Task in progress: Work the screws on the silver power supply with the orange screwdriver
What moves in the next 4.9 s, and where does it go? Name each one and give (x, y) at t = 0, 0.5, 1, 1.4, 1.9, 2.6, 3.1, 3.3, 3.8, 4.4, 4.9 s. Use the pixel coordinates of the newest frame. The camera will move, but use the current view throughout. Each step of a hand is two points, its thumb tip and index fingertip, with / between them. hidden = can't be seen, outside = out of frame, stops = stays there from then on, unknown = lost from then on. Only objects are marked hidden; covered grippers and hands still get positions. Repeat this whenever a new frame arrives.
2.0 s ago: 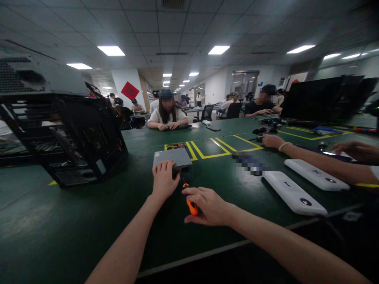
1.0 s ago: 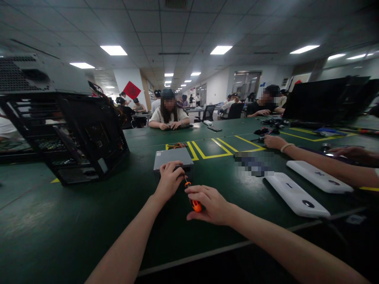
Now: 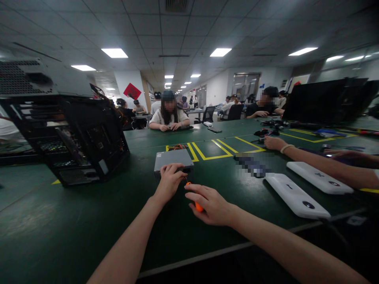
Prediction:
orange and black screwdriver: (192, 192) (194, 188) (197, 189) (203, 188) (214, 184) (213, 189) (197, 198) (197, 197) (195, 199) (201, 200) (201, 196)
small screw: hidden hidden hidden hidden hidden hidden (178, 167) (178, 167) (181, 169) (190, 173) hidden
left hand: (183, 177)/(187, 176) (182, 175)/(185, 173) (179, 172)/(182, 166) (179, 172)/(182, 166) (191, 186)/(190, 187) (185, 171)/(186, 174) (176, 165)/(179, 165) (176, 166)/(179, 165) (179, 168)/(181, 168) (185, 172)/(191, 174) (188, 174)/(193, 174)
right hand: (192, 207)/(186, 197) (193, 200)/(190, 191) (193, 198)/(198, 191) (201, 192)/(205, 189) (211, 180)/(215, 183) (212, 196)/(211, 196) (196, 210)/(195, 208) (195, 209)/(195, 207) (192, 210)/(194, 209) (195, 208)/(199, 210) (197, 203)/(199, 205)

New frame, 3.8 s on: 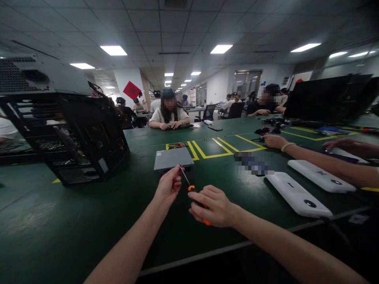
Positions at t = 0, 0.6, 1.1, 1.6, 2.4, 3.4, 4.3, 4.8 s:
orange and black screwdriver: (195, 198) (201, 199) (202, 195) (201, 194) (201, 192) (197, 195) (195, 198) (196, 195)
small screw: (181, 167) (190, 172) hidden hidden hidden hidden hidden hidden
left hand: (179, 166)/(181, 166) (185, 171)/(191, 172) (189, 173)/(193, 172) (188, 173)/(193, 172) (190, 175)/(192, 174) (176, 168)/(179, 165) (174, 169)/(177, 167) (178, 172)/(178, 164)
right hand: (192, 209)/(195, 208) (196, 207)/(200, 209) (197, 202)/(199, 204) (196, 200)/(199, 203) (196, 198)/(197, 199) (194, 220)/(192, 205) (193, 223)/(194, 204) (194, 216)/(194, 205)

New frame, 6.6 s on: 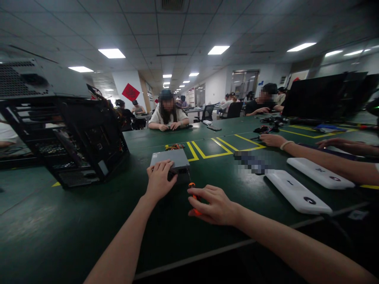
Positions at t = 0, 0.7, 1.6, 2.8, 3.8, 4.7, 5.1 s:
orange and black screwdriver: (194, 195) (194, 197) (203, 195) (197, 197) stops
left hand: (175, 175)/(175, 164) (176, 177)/(177, 162) (182, 177)/(182, 163) stops
right hand: (192, 215)/(189, 203) (192, 221)/(191, 205) (201, 210)/(198, 206) (196, 227)/(198, 209) (198, 219)/(196, 204) (198, 222)/(193, 203) (198, 225)/(193, 204)

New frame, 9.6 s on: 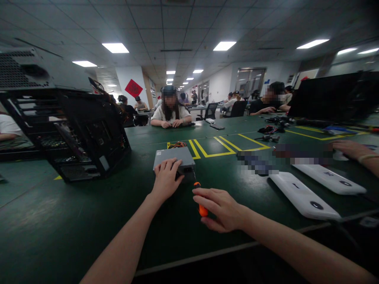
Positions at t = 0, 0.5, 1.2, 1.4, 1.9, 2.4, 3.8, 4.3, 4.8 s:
orange and black screwdriver: (199, 195) (198, 197) (201, 190) (202, 190) (207, 183) (207, 190) (203, 188) (206, 190) (207, 188)
right hand: (201, 221)/(196, 201) (198, 223)/(190, 206) (207, 203)/(198, 196) (201, 201)/(202, 195) (210, 193)/(206, 187) (207, 195)/(206, 188) (207, 201)/(201, 187) (208, 200)/(205, 190) (210, 197)/(206, 191)

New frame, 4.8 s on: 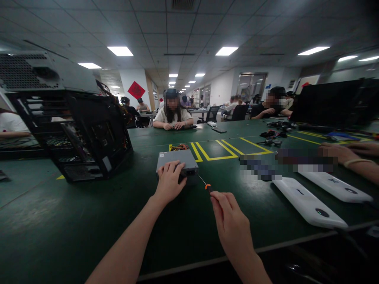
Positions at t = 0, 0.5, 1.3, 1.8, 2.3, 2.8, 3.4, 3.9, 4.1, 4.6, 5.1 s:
orange and black screwdriver: (211, 192) (212, 193) (209, 192) (209, 191) (209, 184) (204, 201) (204, 199) (204, 196) (205, 198) stops
right hand: (215, 201)/(210, 195) (213, 202)/(210, 196) (212, 203)/(206, 193) (212, 203)/(207, 194) (209, 193)/(206, 184) (207, 225)/(198, 216) (207, 225)/(197, 208) (207, 222)/(199, 204) (206, 227)/(202, 203) (203, 231)/(200, 206) (205, 226)/(197, 206)

